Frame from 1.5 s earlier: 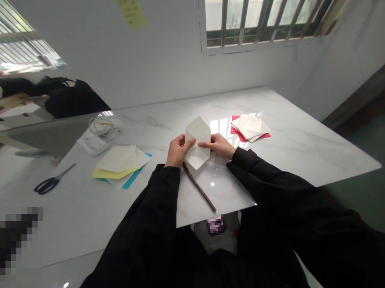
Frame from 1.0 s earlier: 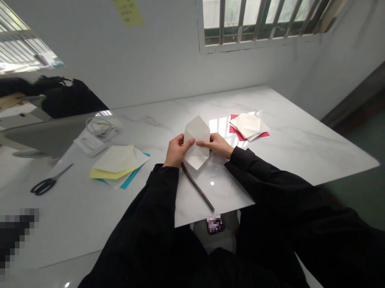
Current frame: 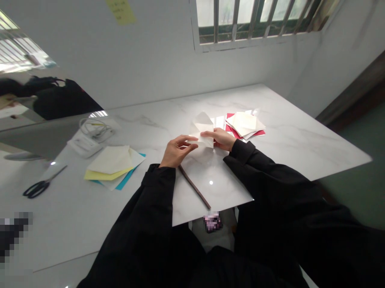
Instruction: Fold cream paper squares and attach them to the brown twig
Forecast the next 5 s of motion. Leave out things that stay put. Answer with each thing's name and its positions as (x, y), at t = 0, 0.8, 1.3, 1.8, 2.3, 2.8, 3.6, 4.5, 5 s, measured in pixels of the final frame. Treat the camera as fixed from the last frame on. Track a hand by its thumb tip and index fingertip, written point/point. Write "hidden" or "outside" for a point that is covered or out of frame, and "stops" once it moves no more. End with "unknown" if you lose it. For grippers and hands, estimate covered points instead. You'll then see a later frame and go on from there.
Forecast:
folded cream paper square: (202, 131) (201, 133) (200, 133) (198, 134) (197, 132) (198, 131) (201, 127) (201, 126) (196, 138)
left hand: (200, 145)/(197, 141) (203, 148)/(201, 144) (203, 144)/(198, 147) (199, 144)/(186, 124) (199, 142)/(185, 125) (192, 135)/(187, 134) (185, 129)/(183, 137) (185, 129)/(181, 139) (189, 131)/(187, 137)
right hand: (199, 135)/(202, 137) (199, 135)/(200, 137) (197, 138)/(197, 138) (195, 138)/(196, 139) (194, 139)/(195, 140) (194, 136)/(195, 135) (197, 132)/(199, 132) (198, 131)/(200, 131) (194, 144)/(197, 144)

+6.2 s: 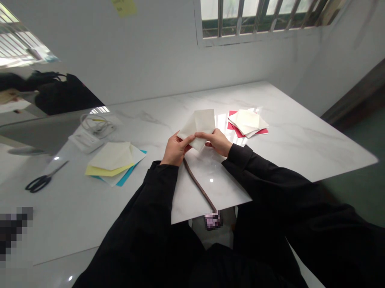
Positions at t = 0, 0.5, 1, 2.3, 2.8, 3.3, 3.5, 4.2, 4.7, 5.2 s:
folded cream paper square: (199, 128) (198, 129) (197, 129) (194, 136) (193, 138) (205, 151) stops
left hand: (198, 136)/(192, 131) (198, 135)/(194, 133) (197, 135)/(193, 132) (195, 138)/(195, 130) (190, 139)/(179, 125) (196, 147)/(199, 142) (194, 151)/(203, 149) (193, 153)/(195, 138) (194, 153)/(198, 149) (199, 165)/(202, 159)
right hand: (194, 133)/(195, 132) (194, 133)/(197, 136) (192, 134)/(196, 138) (200, 126)/(198, 121) (198, 130)/(199, 130) (205, 143)/(206, 141) (205, 146)/(206, 144) (207, 146)/(208, 144) (207, 148)/(201, 147) (208, 147)/(201, 146)

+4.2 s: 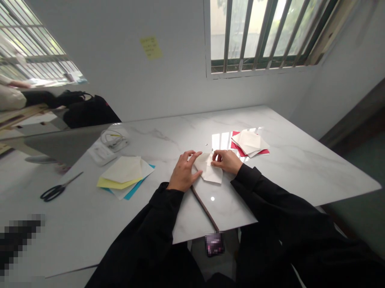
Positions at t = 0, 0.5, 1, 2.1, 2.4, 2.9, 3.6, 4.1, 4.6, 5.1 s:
brown twig: (199, 201) (196, 195) (197, 195) (197, 195) (197, 195) (197, 195) (198, 193) (201, 191) stops
left hand: (199, 170)/(202, 155) (200, 169)/(204, 166) (205, 182)/(208, 175) (203, 174)/(203, 169) (202, 173)/(201, 173) (203, 173)/(199, 174) (206, 168)/(201, 160) (210, 166)/(208, 160) (208, 165)/(206, 153) (206, 160)/(209, 159)
right hand: (213, 163)/(214, 161) (212, 165)/(207, 164) (213, 164)/(207, 163) (219, 171)/(217, 172) (219, 170)/(217, 171) (219, 171)/(219, 172) (220, 169)/(221, 171) stops

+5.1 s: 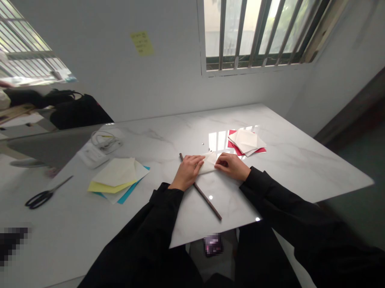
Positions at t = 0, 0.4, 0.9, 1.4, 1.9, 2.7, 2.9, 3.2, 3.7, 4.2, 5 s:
folded cream paper square: (209, 163) (208, 163) (208, 164) (207, 167) (209, 168) (211, 167) (212, 168) (212, 168) stops
left hand: (203, 161)/(206, 159) (201, 163)/(204, 157) (202, 161)/(205, 159) (202, 167)/(206, 164) (205, 169)/(206, 166) (207, 169)/(210, 165) (208, 171)/(208, 167) (208, 171)/(209, 161) (210, 172)/(209, 159) (211, 173)/(211, 159) (212, 174)/(213, 160)
right hand: (216, 167)/(218, 168) (217, 167)/(217, 167) (217, 167)/(216, 167) (214, 170)/(209, 167) (215, 167)/(216, 167) (215, 163)/(214, 163) (213, 161)/(212, 162) (214, 161)/(212, 161) (215, 161)/(214, 161) (220, 163)/(216, 160) (218, 163)/(213, 163)

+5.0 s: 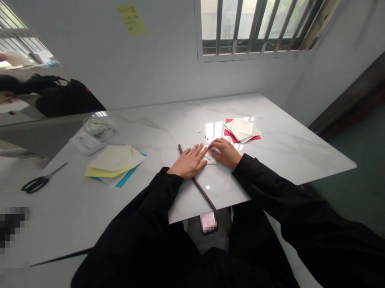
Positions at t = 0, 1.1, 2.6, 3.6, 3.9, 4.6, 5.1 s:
folded cream paper square: (209, 157) (204, 155) (203, 151) (194, 148) (196, 147) (195, 146) (194, 144)
brown twig: (196, 182) (193, 177) (176, 171) stops
left hand: (207, 161)/(208, 148) (198, 151)/(199, 152) (202, 146)/(200, 146) (193, 141)/(191, 141) (195, 142)/(195, 141) (196, 142)/(194, 143) (194, 139)/(193, 141)
right hand: (213, 151)/(208, 151) (210, 150)/(208, 147) (209, 149)/(207, 143) (200, 142)/(198, 138) (200, 141)/(199, 137) (199, 140)/(198, 136) (198, 144)/(197, 138)

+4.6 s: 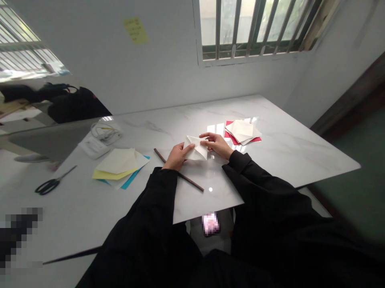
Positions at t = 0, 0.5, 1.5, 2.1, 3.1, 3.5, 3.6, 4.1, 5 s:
folded cream paper square: (196, 148) (195, 146) (196, 146) (196, 146) (191, 143) (188, 140) (188, 139) (190, 142) (192, 142)
left hand: (197, 144)/(195, 146) (195, 142)/(194, 144) (195, 142)/(197, 142) (195, 144)/(195, 144) (193, 143)/(191, 143) (188, 139)/(185, 141) (188, 139)/(185, 141) (191, 141)/(188, 144) (192, 142)/(191, 143)
right hand: (200, 142)/(199, 138) (199, 146)/(199, 141) (199, 144)/(198, 145) (198, 145)/(200, 147) (208, 130)/(208, 138) (214, 134)/(212, 136) (212, 137)/(210, 137) (209, 141)/(207, 140) (212, 137)/(211, 138)

